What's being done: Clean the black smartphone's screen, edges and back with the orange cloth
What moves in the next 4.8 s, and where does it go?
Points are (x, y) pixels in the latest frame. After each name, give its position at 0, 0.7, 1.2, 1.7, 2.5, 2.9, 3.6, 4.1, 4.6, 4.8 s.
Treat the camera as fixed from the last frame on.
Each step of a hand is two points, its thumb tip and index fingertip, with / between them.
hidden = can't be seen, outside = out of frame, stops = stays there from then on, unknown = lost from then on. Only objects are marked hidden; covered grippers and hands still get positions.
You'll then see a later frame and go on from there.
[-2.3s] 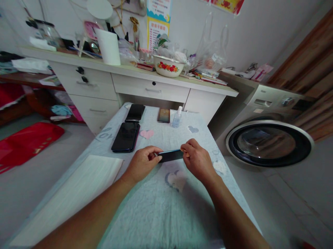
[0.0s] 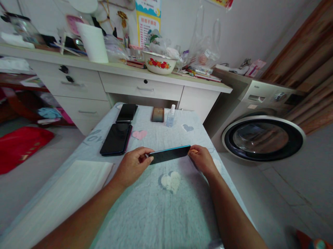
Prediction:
smartphone with blue gradient back: (168, 154) (168, 154) (168, 154) (168, 154) (167, 152) (168, 156) (169, 161) stops
small orange cloth: (193, 151) (195, 147) (192, 152) (194, 150) (194, 147) (193, 149) (190, 152) (188, 153) (186, 153) (181, 156)
left hand: (153, 157)/(154, 154) (153, 157)/(154, 154) (153, 157)/(154, 154) (152, 157)/(155, 153) (152, 157)/(156, 154) (147, 163)/(155, 160) (147, 172)/(156, 169) (147, 173)/(156, 169) (153, 174)/(160, 156) (155, 174)/(159, 155)
right hand: (190, 152)/(188, 154) (190, 147)/(189, 147) (191, 153)/(188, 156) (190, 149)/(187, 148) (188, 145)/(188, 146) (188, 148)/(187, 149) (187, 152)/(185, 152) (187, 153)/(185, 152) (186, 154)/(183, 153) (182, 157)/(178, 155)

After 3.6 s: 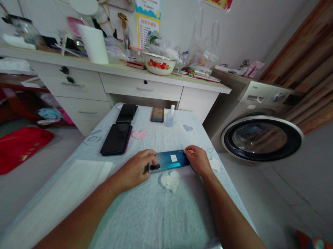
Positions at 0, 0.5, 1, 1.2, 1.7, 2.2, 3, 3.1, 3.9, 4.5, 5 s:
small orange cloth: (189, 151) (187, 152) (185, 153) (181, 155) (173, 162) (184, 153) (179, 152) (176, 153) hidden hidden hidden
left hand: (147, 171)/(156, 168) (147, 172)/(156, 168) (153, 173)/(159, 156) (154, 173)/(158, 154) (157, 174)/(158, 156) (157, 173)/(158, 156) (159, 171)/(156, 156) (160, 171)/(156, 156) (157, 176)/(156, 157) (157, 176)/(155, 156) (152, 177)/(152, 156)
right hand: (187, 151)/(184, 152) (186, 152)/(184, 152) (185, 153)/(182, 153) (181, 156)/(177, 155) (174, 162)/(168, 163) (184, 152)/(180, 153) (179, 151)/(177, 155) (177, 152)/(174, 155) (172, 153)/(169, 154) (163, 156)/(158, 157) (176, 150)/(174, 152)

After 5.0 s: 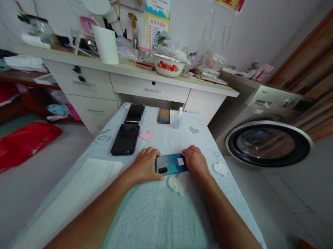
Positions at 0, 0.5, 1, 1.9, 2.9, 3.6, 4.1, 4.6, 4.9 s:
small orange cloth: hidden hidden hidden (191, 156) (171, 166) (171, 163) (172, 166) hidden hidden
right hand: (184, 153)/(181, 155) (176, 155)/(172, 156) (171, 159)/(166, 160) (191, 155)/(187, 156) (174, 166)/(166, 167) (170, 164)/(167, 167) (174, 173)/(167, 167) (171, 173)/(166, 168) (170, 173)/(166, 169)

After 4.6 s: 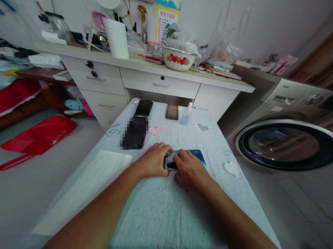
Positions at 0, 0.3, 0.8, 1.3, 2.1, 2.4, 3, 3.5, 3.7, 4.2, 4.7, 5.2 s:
left hand: (167, 170)/(173, 155) (168, 169)/(173, 153) (174, 169)/(173, 156) (173, 170)/(172, 156) (168, 172)/(172, 156) (168, 172)/(172, 156) (167, 172)/(172, 156) (168, 173)/(173, 157) (168, 173)/(173, 157) (167, 173)/(172, 157) (167, 171)/(173, 151) (167, 173)/(166, 153)
right hand: (180, 168)/(176, 164) (179, 169)/(176, 165) (183, 163)/(177, 161) (181, 162)/(179, 163) (174, 167)/(176, 168) (174, 168)/(176, 168) (172, 167)/(176, 169) (175, 165)/(176, 168) (180, 161)/(175, 164) (187, 152)/(185, 153) (177, 153)/(175, 154) (185, 149)/(183, 152)

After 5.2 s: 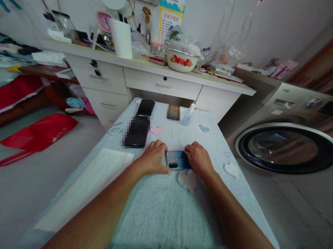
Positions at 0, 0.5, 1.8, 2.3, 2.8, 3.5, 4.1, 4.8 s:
small orange cloth: hidden hidden hidden (179, 160) (180, 159) (178, 161) (180, 157) (182, 153)
right hand: (186, 150)/(185, 152) (174, 151)/(172, 154) (171, 157)/(166, 160) (179, 160)/(176, 165) (178, 158)/(177, 162) (177, 158)/(178, 163) (180, 156)/(179, 160) (180, 151)/(179, 154)

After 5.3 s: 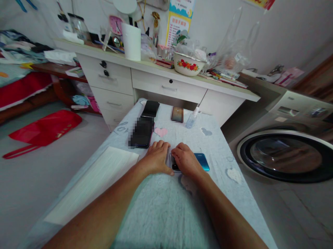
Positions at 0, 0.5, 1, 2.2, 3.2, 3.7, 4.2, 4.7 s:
small orange cloth: hidden hidden hidden (200, 153) (211, 157) (212, 159) (215, 165) (209, 155)
left hand: (172, 175)/(171, 148) (172, 175)/(171, 143) (172, 175)/(170, 143) (173, 175)/(175, 153) stops
right hand: (174, 154)/(171, 156) (176, 153)/(173, 155) (172, 154)/(168, 155) (198, 152)/(196, 155) (209, 157)/(206, 158) (209, 159)/(207, 161) (214, 168)/(212, 170) (208, 155)/(205, 155)

